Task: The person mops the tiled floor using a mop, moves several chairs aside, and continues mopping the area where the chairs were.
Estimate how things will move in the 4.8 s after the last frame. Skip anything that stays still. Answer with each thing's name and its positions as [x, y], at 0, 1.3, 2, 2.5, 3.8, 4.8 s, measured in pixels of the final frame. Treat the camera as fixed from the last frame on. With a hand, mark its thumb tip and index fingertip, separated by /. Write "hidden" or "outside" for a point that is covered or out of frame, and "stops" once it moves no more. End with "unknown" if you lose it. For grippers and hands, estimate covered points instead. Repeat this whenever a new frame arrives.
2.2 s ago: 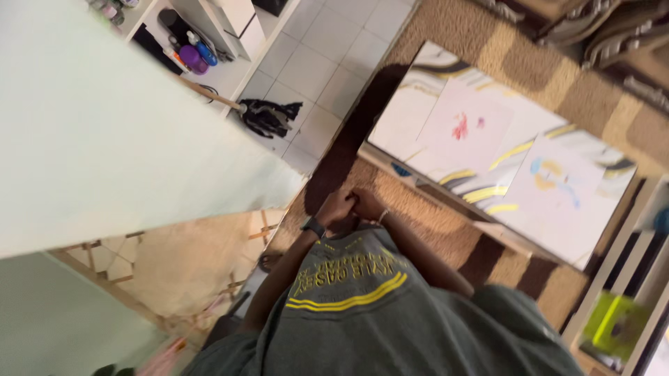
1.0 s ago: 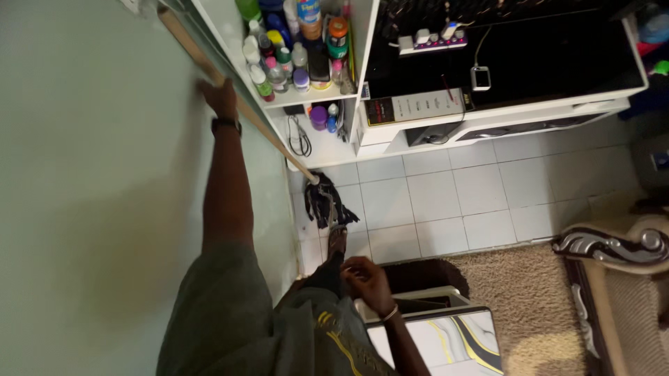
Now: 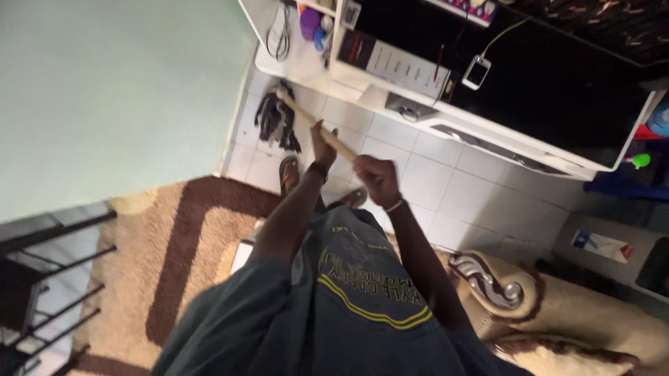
wooden-handled string mop: [307, 118] [318, 129] [375, 181] [486, 216] [373, 223] [610, 279]
left hand: [337, 125]/[322, 115] [357, 153]/[353, 143] [392, 186]/[387, 183] [488, 241]/[485, 229] [380, 222]/[382, 221] [562, 287]/[547, 275]
right hand: [357, 169]/[358, 172] [417, 182]/[401, 182] [462, 247]/[464, 257] [563, 269]/[558, 282] [473, 276]/[466, 272] [567, 355]/[589, 361]

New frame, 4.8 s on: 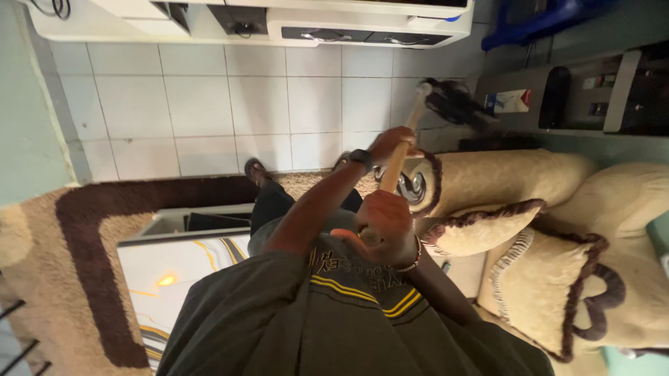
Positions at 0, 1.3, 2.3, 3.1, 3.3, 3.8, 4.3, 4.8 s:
wooden-handled string mop: [412, 123] [236, 166] [391, 167] [179, 167] [196, 196] [331, 195] [411, 191] [311, 157]
left hand: [421, 156]/[408, 149] [276, 169]/[271, 165] [426, 196]/[422, 187] [224, 169]/[223, 162] [245, 185]/[235, 183] [358, 194]/[352, 187] [426, 193]/[427, 187] [318, 147]/[314, 145]
right hand: [331, 235]/[365, 230] [315, 226]/[321, 231] [544, 241]/[534, 256] [273, 179]/[276, 191] [276, 206]/[291, 215] [396, 282]/[405, 285] [345, 304]/[375, 307] [390, 215]/[381, 212]

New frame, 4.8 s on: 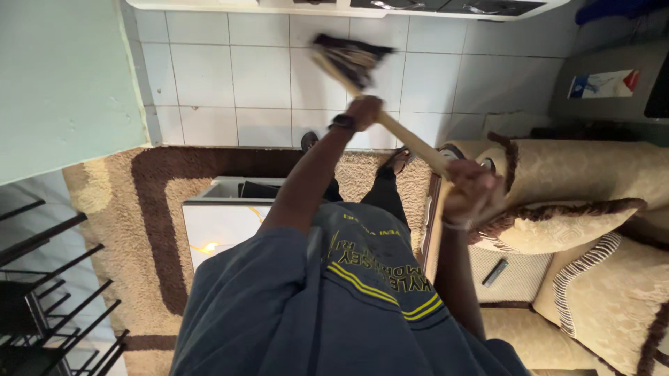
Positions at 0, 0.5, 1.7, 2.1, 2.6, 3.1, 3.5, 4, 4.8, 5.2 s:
wooden-handled string mop: [383, 118] [251, 113] [471, 150] [391, 135] [236, 123] [308, 144] [462, 126] [477, 172] [300, 151] [434, 144]
left hand: [383, 114]/[379, 111] [288, 121]/[281, 115] [498, 187]/[500, 176] [431, 166]/[425, 157] [272, 132]/[274, 125] [344, 146]/[333, 139] [454, 154]/[457, 129] [480, 206]/[482, 192] [324, 155]/[323, 144] [415, 159]/[419, 145]
right hand: [485, 177]/[470, 175] [323, 127]/[333, 145] [653, 243]/[623, 252] [558, 229]/[553, 212] [320, 147]/[323, 159] [379, 227]/[389, 231] [501, 230]/[505, 248] [623, 280]/[601, 292] [372, 175]/[372, 182] [484, 238]/[500, 251]

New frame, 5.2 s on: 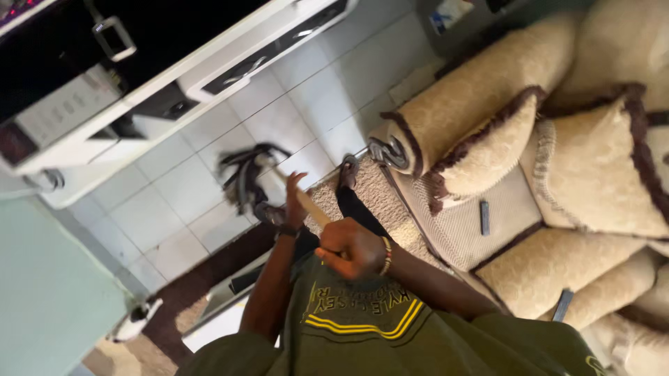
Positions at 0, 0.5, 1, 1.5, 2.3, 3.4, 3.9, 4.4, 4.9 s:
wooden-handled string mop: [284, 183] [397, 115] [376, 120] [311, 119] [384, 88] [271, 144] [241, 169] [181, 240] [265, 196]
left hand: [312, 188]/[305, 175] [394, 137]/[391, 122] [370, 148]/[370, 139] [342, 143]/[336, 145] [401, 117]/[391, 119] [310, 158]/[301, 161] [294, 172]/[291, 168] [228, 221]/[223, 229] [279, 191]/[284, 188]
right hand: [320, 254]/[344, 255] [342, 135]/[352, 153] [338, 146]/[348, 165] [364, 176]/[363, 183] [424, 150]/[429, 167] [324, 202]/[326, 213] [335, 169]/[338, 186] [237, 239]/[249, 239] [334, 266]/[347, 260]

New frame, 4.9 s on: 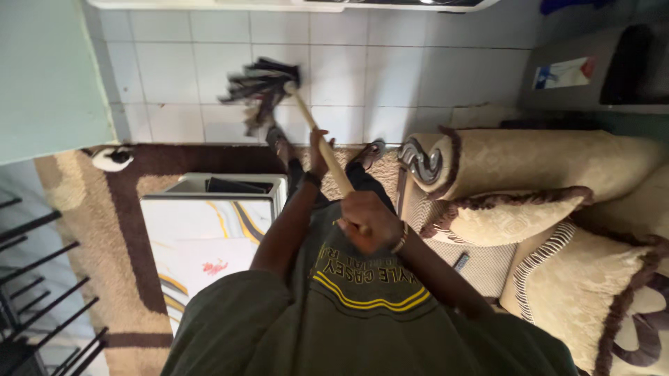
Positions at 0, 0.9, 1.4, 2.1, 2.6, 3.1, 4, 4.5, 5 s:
wooden-handled string mop: [310, 122] [348, 145] [215, 124] [244, 109] [363, 106] [258, 118] [239, 169] [351, 150] [187, 165]
left hand: [316, 127]/[322, 127] [388, 174]/[385, 174] [262, 142]/[264, 137] [285, 121]/[267, 111] [413, 133]/[411, 120] [319, 123]/[312, 119] [298, 134]/[279, 131] [397, 116]/[391, 103] [235, 122]/[224, 116]
right hand: [343, 223]/[358, 225] [501, 229]/[480, 237] [338, 149]/[325, 160] [308, 192]/[307, 195] [465, 172]/[459, 175] [380, 141]/[370, 143] [295, 206]/[308, 208] [249, 215]/[281, 212] [62, 248]/[77, 214]

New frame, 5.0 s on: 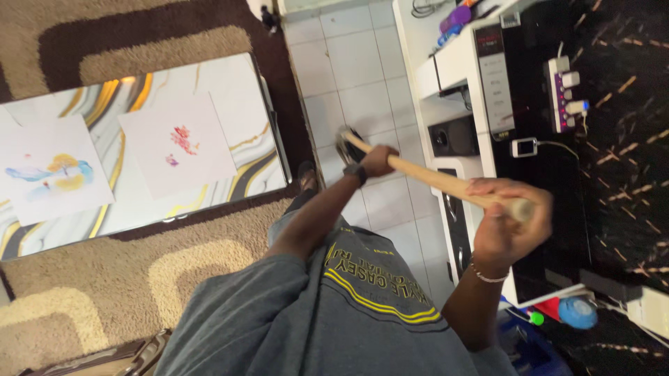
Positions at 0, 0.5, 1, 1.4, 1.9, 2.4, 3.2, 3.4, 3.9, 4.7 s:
wooden-handled string mop: [406, 168] [339, 18] outside outside outside outside outside outside outside outside
left hand: [396, 168]/[398, 157] [343, 31]/[335, 32] outside outside outside outside outside outside outside outside
right hand: [492, 199]/[498, 193] [539, 68]/[530, 51] outside outside outside outside unknown

